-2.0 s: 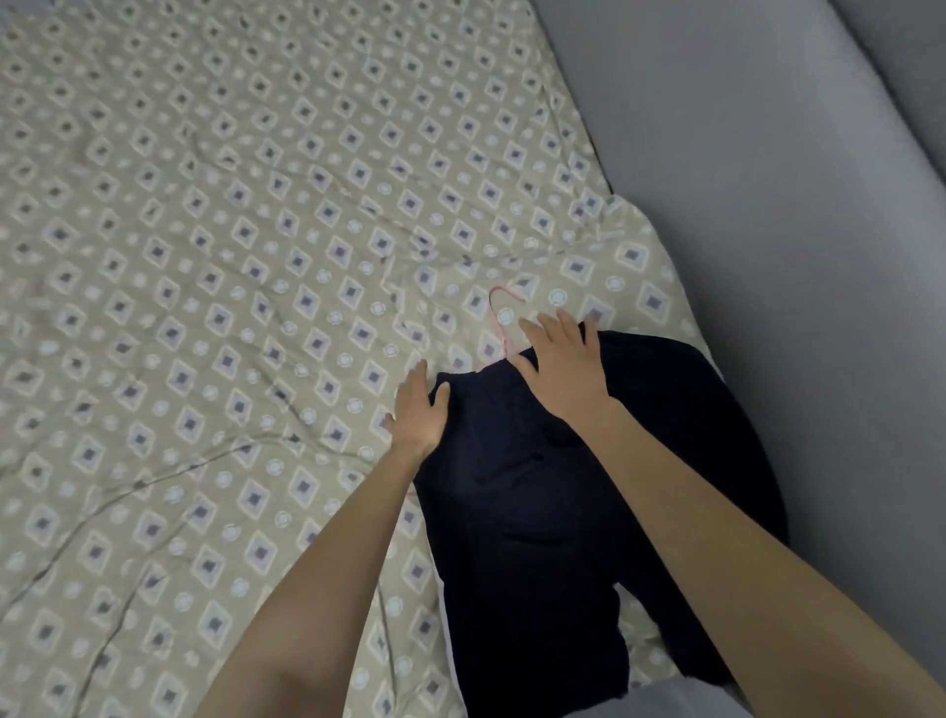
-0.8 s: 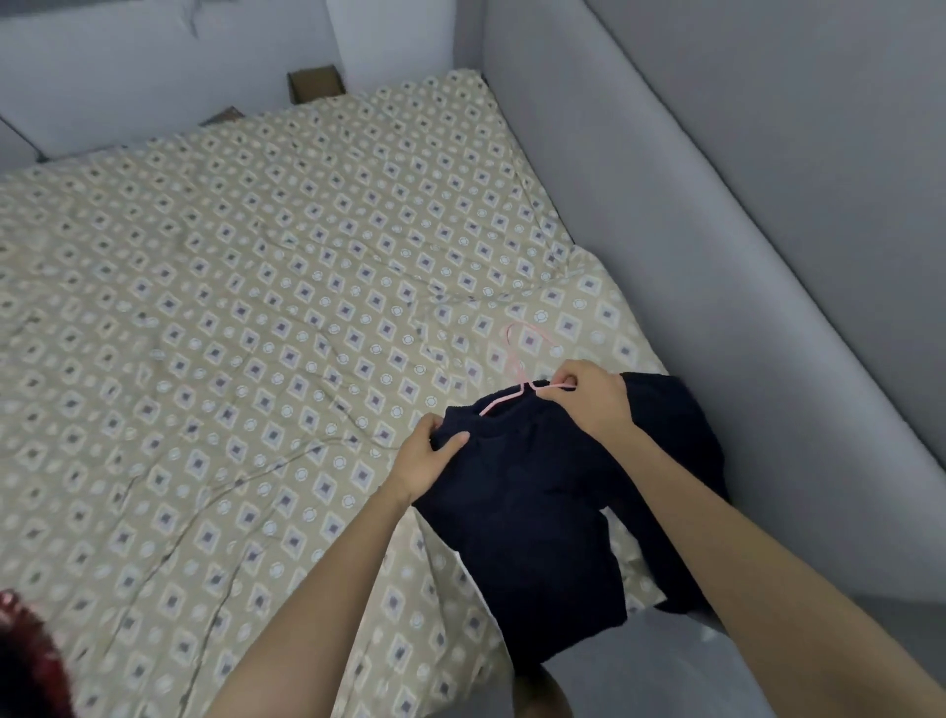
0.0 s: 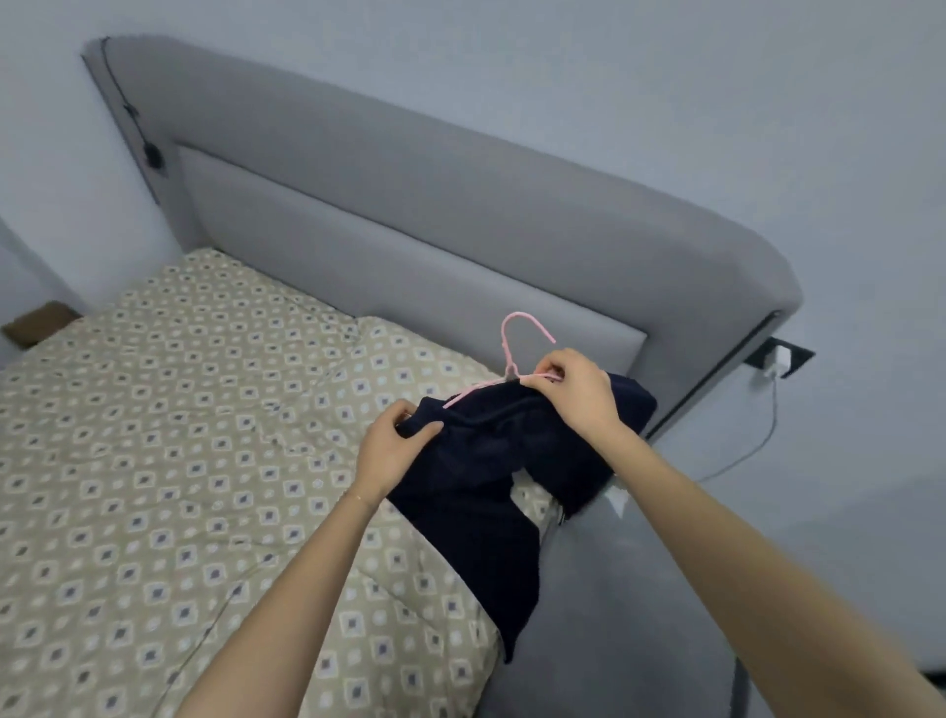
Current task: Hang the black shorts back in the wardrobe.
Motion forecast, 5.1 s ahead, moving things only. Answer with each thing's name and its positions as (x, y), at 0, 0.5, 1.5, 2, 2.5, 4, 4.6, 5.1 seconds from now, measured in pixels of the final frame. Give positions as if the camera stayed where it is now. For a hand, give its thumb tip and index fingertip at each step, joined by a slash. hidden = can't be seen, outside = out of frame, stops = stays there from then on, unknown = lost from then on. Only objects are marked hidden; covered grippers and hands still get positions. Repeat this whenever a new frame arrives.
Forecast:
black shorts on pink hanger: (503, 459) (700, 548) outside outside outside outside outside outside
left hand: (439, 426)/(419, 434) (683, 480)/(650, 472) outside unknown
right hand: (521, 377)/(538, 382) (827, 504)/(843, 523) unknown

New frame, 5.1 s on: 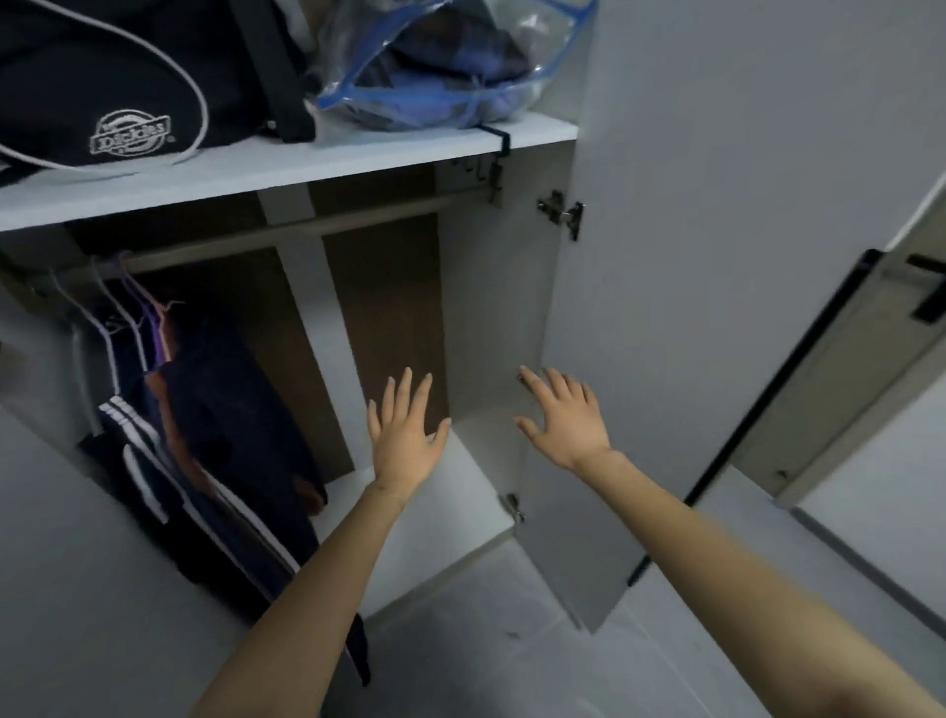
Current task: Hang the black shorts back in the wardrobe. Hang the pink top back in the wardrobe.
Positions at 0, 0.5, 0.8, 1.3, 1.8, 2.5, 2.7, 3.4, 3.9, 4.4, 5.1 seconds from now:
left hand: (445, 417)/(425, 376) (710, 517)/(690, 456) outside outside outside outside outside outside outside outside outside
right hand: (517, 414)/(526, 364) (801, 556)/(827, 497) outside outside outside outside outside outside outside outside outside

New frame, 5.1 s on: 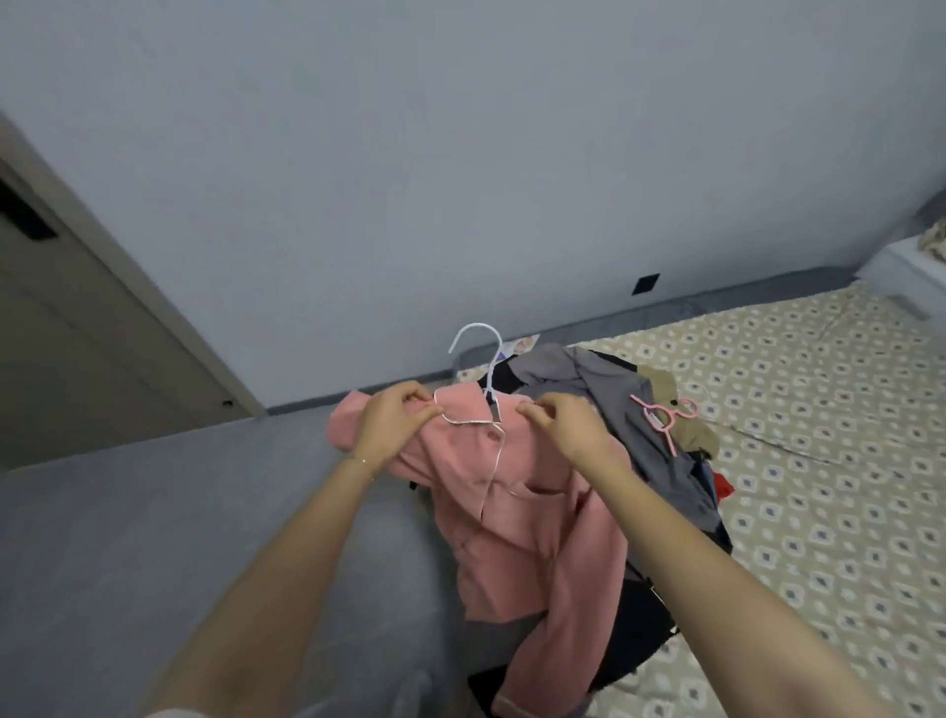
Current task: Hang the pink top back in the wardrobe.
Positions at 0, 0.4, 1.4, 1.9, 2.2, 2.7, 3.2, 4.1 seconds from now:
pink button-up top on white hanger: (503, 511) (375, 557) outside outside outside hidden hidden outside
left hand: (443, 413)/(433, 409) (277, 509)/(261, 513) outside unknown
right hand: (517, 405)/(532, 422) (362, 466)/(402, 483) outside unknown

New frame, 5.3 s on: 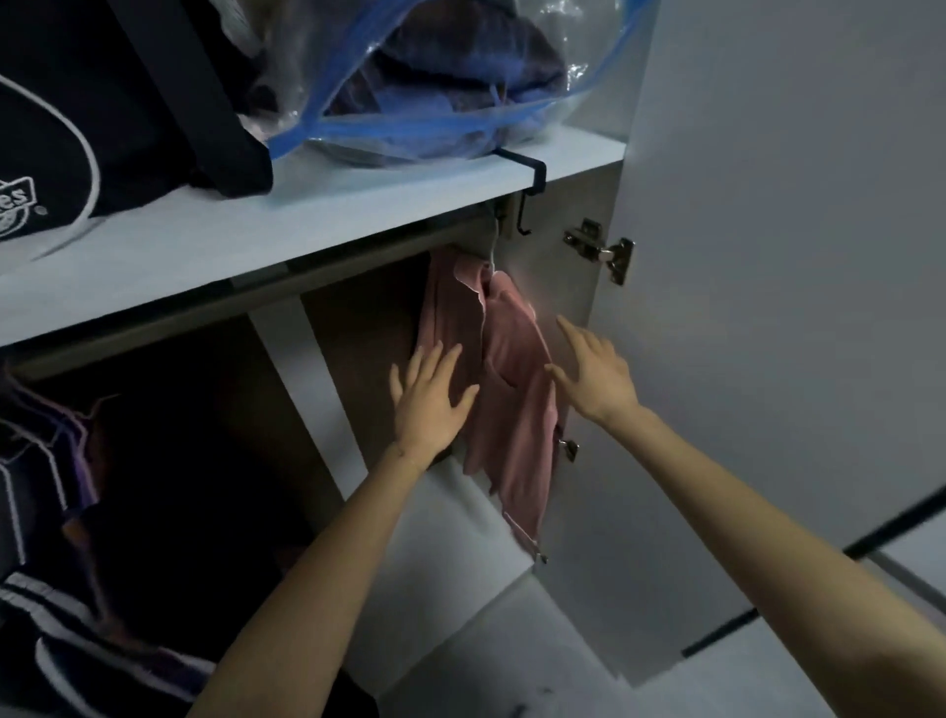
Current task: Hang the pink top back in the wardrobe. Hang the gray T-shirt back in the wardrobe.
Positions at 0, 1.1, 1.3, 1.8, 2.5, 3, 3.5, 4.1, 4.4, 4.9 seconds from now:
left hand: (472, 381)/(454, 342) outside outside outside outside outside outside outside outside outside
right hand: (548, 364)/(564, 316) outside outside outside unknown

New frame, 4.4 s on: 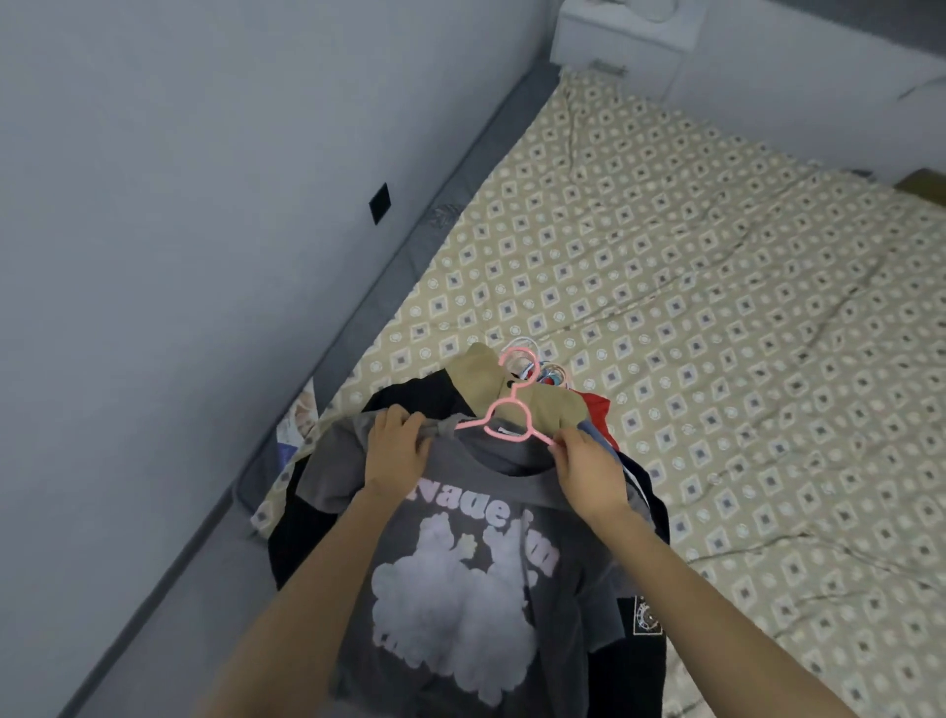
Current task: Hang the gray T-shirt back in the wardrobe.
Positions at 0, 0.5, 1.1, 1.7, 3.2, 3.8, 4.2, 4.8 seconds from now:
gray printed T-shirt on pink hanger: (466, 570) (495, 677) outside outside hidden hidden hidden hidden
left hand: (419, 441)/(415, 437) (376, 585)/(374, 582) outside unknown
right hand: (558, 442)/(564, 448) (546, 514)/(549, 515) outside unknown

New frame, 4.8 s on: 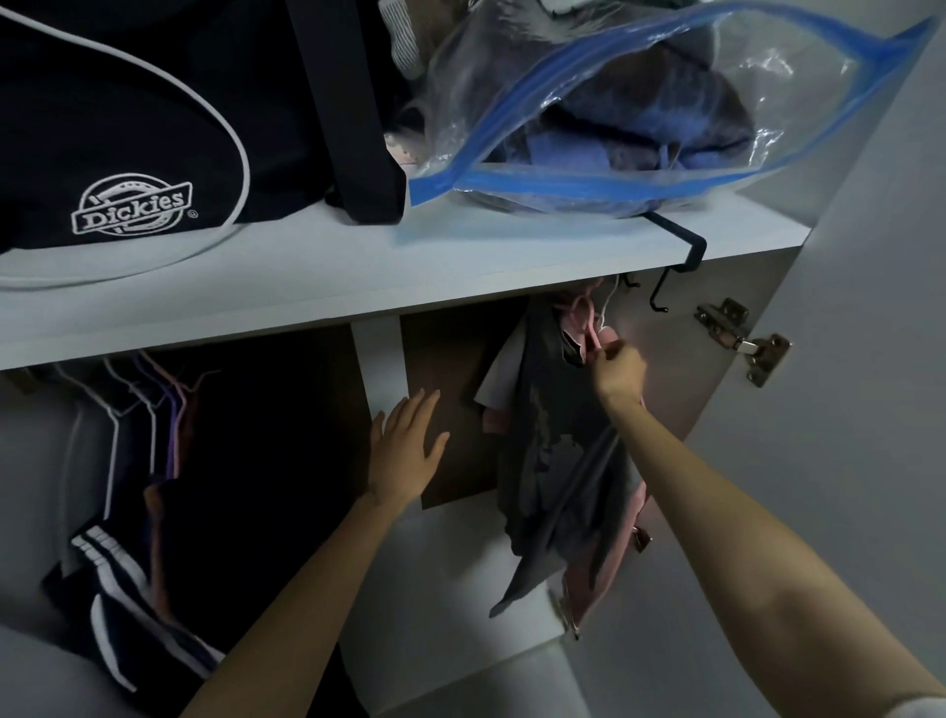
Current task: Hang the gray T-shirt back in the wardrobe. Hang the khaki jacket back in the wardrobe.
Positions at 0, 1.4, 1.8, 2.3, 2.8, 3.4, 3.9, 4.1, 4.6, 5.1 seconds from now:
left hand: (444, 430)/(432, 391) (642, 568)/(637, 513) outside outside unknown
right hand: (606, 356)/(599, 354) (708, 610)/(724, 557) outside unknown

